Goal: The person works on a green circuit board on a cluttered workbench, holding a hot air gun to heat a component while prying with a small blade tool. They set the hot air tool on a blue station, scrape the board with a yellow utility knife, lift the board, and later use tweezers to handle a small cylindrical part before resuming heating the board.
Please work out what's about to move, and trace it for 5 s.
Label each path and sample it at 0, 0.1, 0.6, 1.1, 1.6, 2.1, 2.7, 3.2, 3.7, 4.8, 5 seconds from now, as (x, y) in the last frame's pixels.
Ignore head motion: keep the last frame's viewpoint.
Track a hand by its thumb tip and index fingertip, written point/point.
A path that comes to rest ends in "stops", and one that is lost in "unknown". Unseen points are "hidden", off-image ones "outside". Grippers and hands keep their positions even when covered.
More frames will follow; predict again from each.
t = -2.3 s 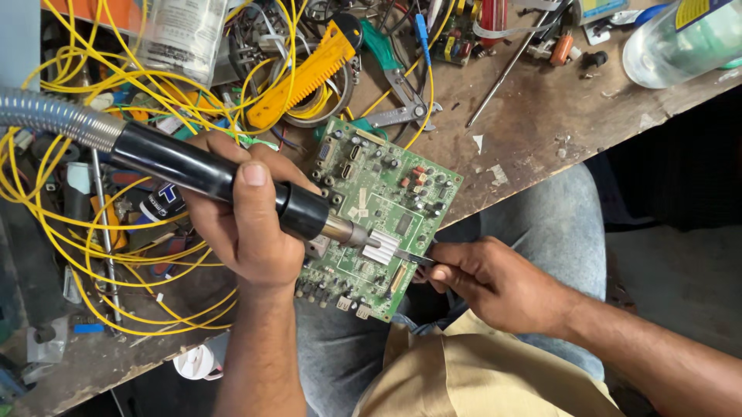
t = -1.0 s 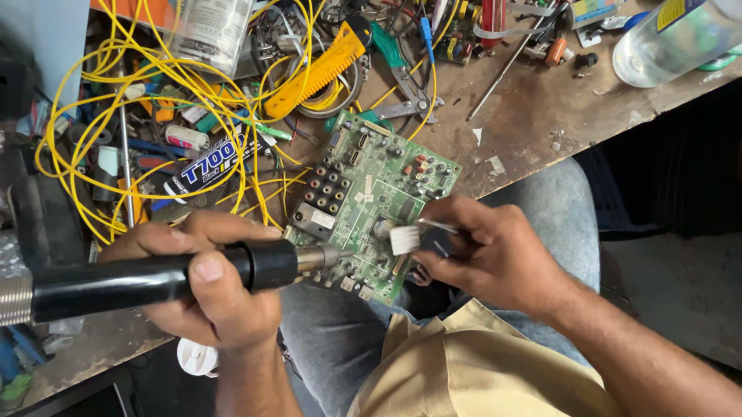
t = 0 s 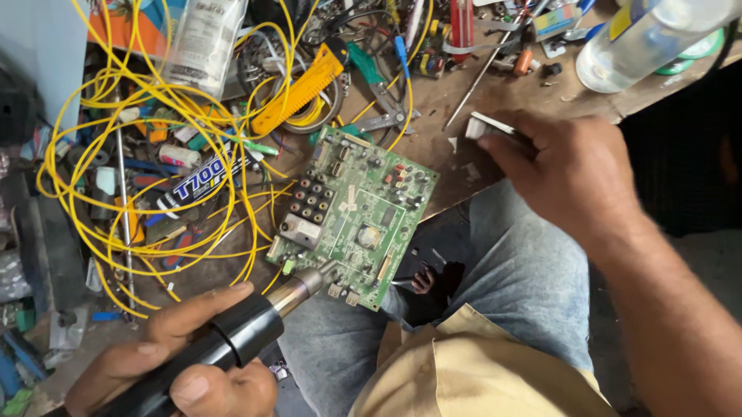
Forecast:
black hot air gun: (209, 347) (203, 349) (261, 301) (250, 296) (250, 266) (254, 257) (254, 247) (258, 240) (260, 242) (238, 221) (240, 222)
thin dark metal tweezers: (518, 136) (522, 134) (509, 179) (496, 227) (415, 244) (414, 245) (414, 239) (415, 236) (417, 237) hidden hidden
small square silver heat sink: (487, 125) (495, 116) (481, 101) stops
green circuit board: (354, 217) (354, 217) (354, 217) (354, 217) (354, 217) (354, 217) (354, 217) (354, 217) (354, 217) (335, 201) (335, 201)
left hand: (239, 317)/(205, 331) (221, 339)/(185, 328) (283, 328)/(240, 306) (287, 328)/(245, 304) (276, 312)/(248, 283) (281, 303)/(256, 285) (278, 297)/(253, 278) (281, 291)/(255, 273) (278, 293)/(254, 275) (276, 276)/(245, 250) (275, 277)/(242, 249)
right hand: (485, 141)/(498, 115) (491, 135)/(500, 116) (491, 178)/(479, 176) (465, 239)/(466, 220) (411, 250)/(409, 234) (410, 249)/(408, 236) (410, 245)/(409, 238) (410, 239)/(409, 233) (412, 244)/(412, 234) (350, 223)/(377, 190) (357, 211)/(375, 186)

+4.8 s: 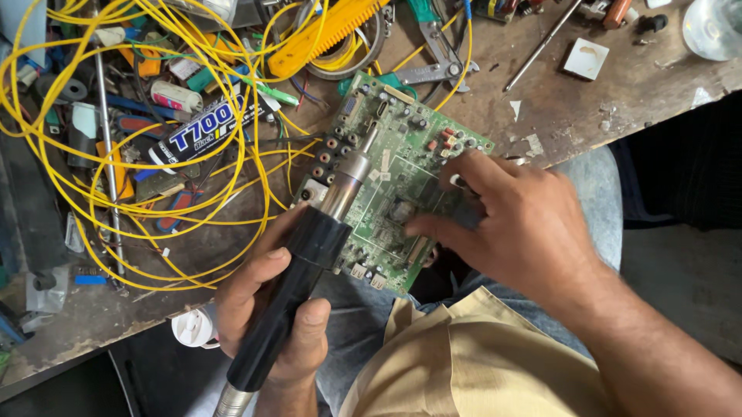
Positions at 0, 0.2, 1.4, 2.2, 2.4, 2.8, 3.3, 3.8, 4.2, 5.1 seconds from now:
black hot air gun: (307, 263) (313, 268) (261, 363) outside outside outside outside outside hidden hidden
thin dark metal tweezers: hidden hidden hidden hidden hidden hidden hidden hidden (369, 354) (333, 227)
green circuit board: (390, 185) (390, 186) (388, 189) (388, 189) (388, 189) (388, 189) (388, 189) (388, 189) (400, 200) (441, 167)
left hand: (323, 304)/(275, 258) (322, 306)/(273, 258) (278, 371)/(234, 336) outside outside outside outside outside (396, 386)/(391, 362) (376, 230)/(357, 209)
right hand: (418, 222)/(460, 179) (430, 207)/(460, 174) (464, 223)/(471, 209) unknown

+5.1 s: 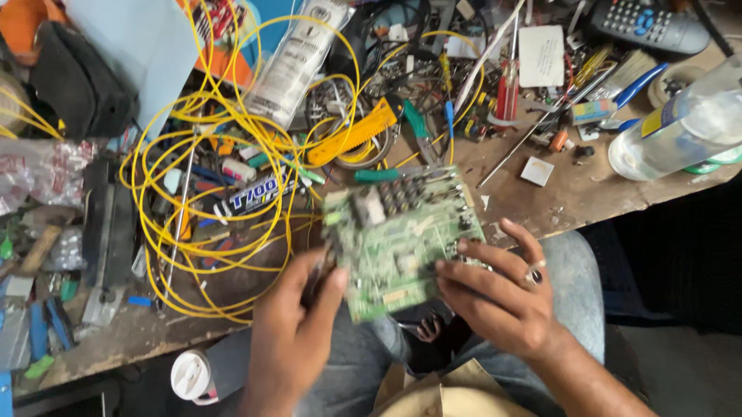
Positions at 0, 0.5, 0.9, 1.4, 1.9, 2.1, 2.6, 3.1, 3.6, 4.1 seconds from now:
thin dark metal tweezers: (315, 281) (301, 262) (290, 246) (276, 227) stops
green circuit board: (403, 241) (406, 228) (408, 228) (405, 222) stops
yellow utility knife: (354, 133) (373, 120) (371, 85) (334, 306) (354, 322) (340, 321) (336, 298) (336, 292) (326, 310) (371, 341)
left hand: (339, 281)/(329, 265) (352, 156)/(353, 146) (369, 122)/(347, 78) (312, 315)/(296, 314) (350, 340)/(340, 320) (345, 334)/(329, 297) (344, 299)/(336, 271) (341, 293)/(336, 268) (327, 326)/(319, 283) (361, 348)/(369, 325)
right hand: (443, 286)/(445, 288) (438, 295)/(436, 218) (445, 282)/(438, 211) (443, 276)/(437, 209) (439, 278)/(430, 209) (439, 275)/(427, 208) (442, 272)/(422, 212) (437, 271)/(421, 213) (438, 275)/(422, 216) (443, 278)/(423, 219)

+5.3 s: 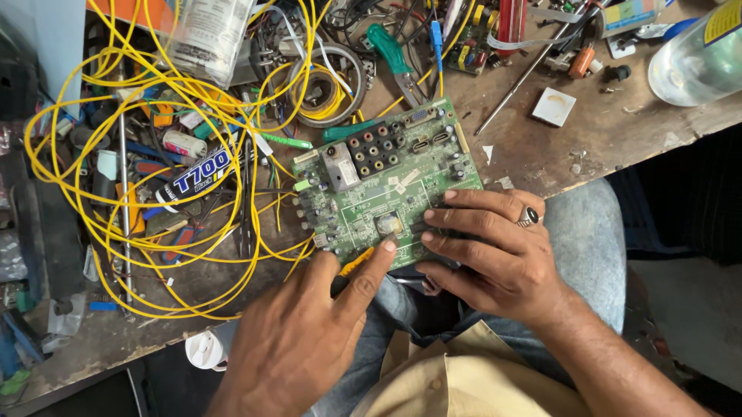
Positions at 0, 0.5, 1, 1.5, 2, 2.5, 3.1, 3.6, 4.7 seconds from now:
green circuit board: (391, 191) (390, 185) (384, 178) stops
yellow utility knife: (351, 268) (350, 257) (349, 256) (347, 256) (350, 260) (344, 254) (354, 261) (353, 257) (348, 253)
left hand: (355, 305)/(386, 238) (359, 299)/(386, 231) (362, 295)/(381, 232) (366, 287)/(378, 226) (364, 301)/(380, 236) (359, 284)/(372, 224) (366, 304)/(385, 238) (366, 296)/(384, 232) (365, 290)/(381, 225)
right hand: (424, 268)/(430, 241) (403, 269)/(429, 238) (400, 242)/(424, 232) (394, 233)/(424, 236) (400, 244)/(424, 233) (390, 231)/(423, 235) (407, 251)/(428, 239) (402, 247)/(425, 236) (399, 242)/(427, 245)

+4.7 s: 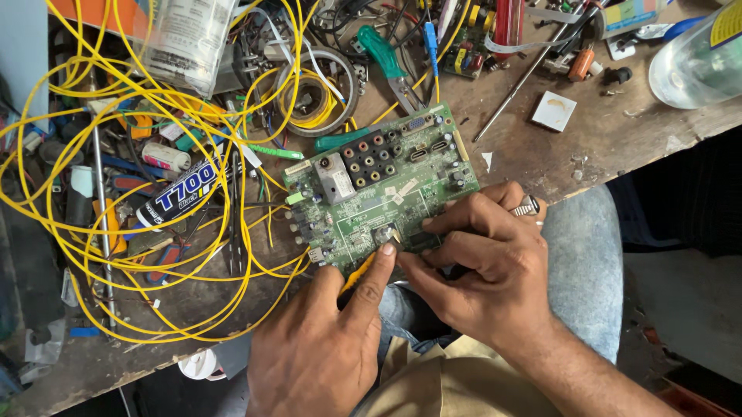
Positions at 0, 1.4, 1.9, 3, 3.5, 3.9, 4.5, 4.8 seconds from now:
green circuit board: (385, 197) (378, 215) (377, 210) (374, 226) (374, 218) (368, 214) stops
yellow utility knife: (354, 276) (333, 297) (320, 288) (301, 304) (314, 294) (309, 293) (317, 288) (320, 286)
left hand: (372, 312)/(388, 245) (328, 311)/(328, 267) (333, 316)/(321, 242) (328, 328)/(331, 271) (340, 318)/(345, 266) (333, 314)/(338, 265) (336, 311)/(341, 255) (336, 308)/(344, 251)
right hand: (407, 263)/(438, 266) (418, 293)/(432, 254) (417, 289)/(443, 236) (371, 340)/(383, 265) (359, 290)/(387, 276) (357, 288)/(385, 273) (359, 282)/(384, 271) (357, 280)/(386, 270)

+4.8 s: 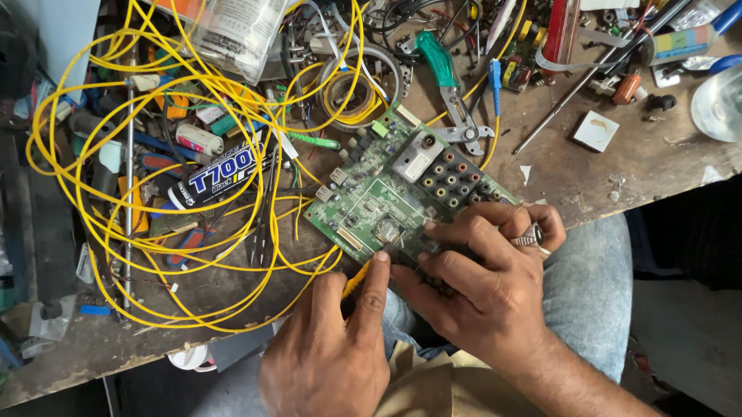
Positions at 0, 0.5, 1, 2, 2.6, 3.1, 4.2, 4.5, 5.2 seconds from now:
green circuit board: (414, 211) (413, 213) (412, 215) (412, 217) (417, 220) (419, 221) (450, 224) (448, 226) (484, 350)
yellow utility knife: (352, 284) (361, 270) (348, 283) (355, 287) (357, 283) (358, 284) (347, 345) (344, 342) (326, 325)
left hand: (366, 308)/(381, 251) (374, 299)/(390, 240) (366, 313)/(377, 255) (374, 319)/(380, 244) (379, 328)/(383, 239) (383, 332)/(385, 236) (374, 371)/(350, 302) (375, 360)/(344, 299) (360, 329)/(338, 291)
right hand: (395, 281)/(427, 274) (399, 281)/(427, 274) (390, 292)/(429, 274) (404, 285)/(428, 277) (408, 284)/(426, 278) (410, 286)/(430, 277) (431, 311)/(427, 253) (429, 376)/(421, 351) (559, 340)/(652, 301)

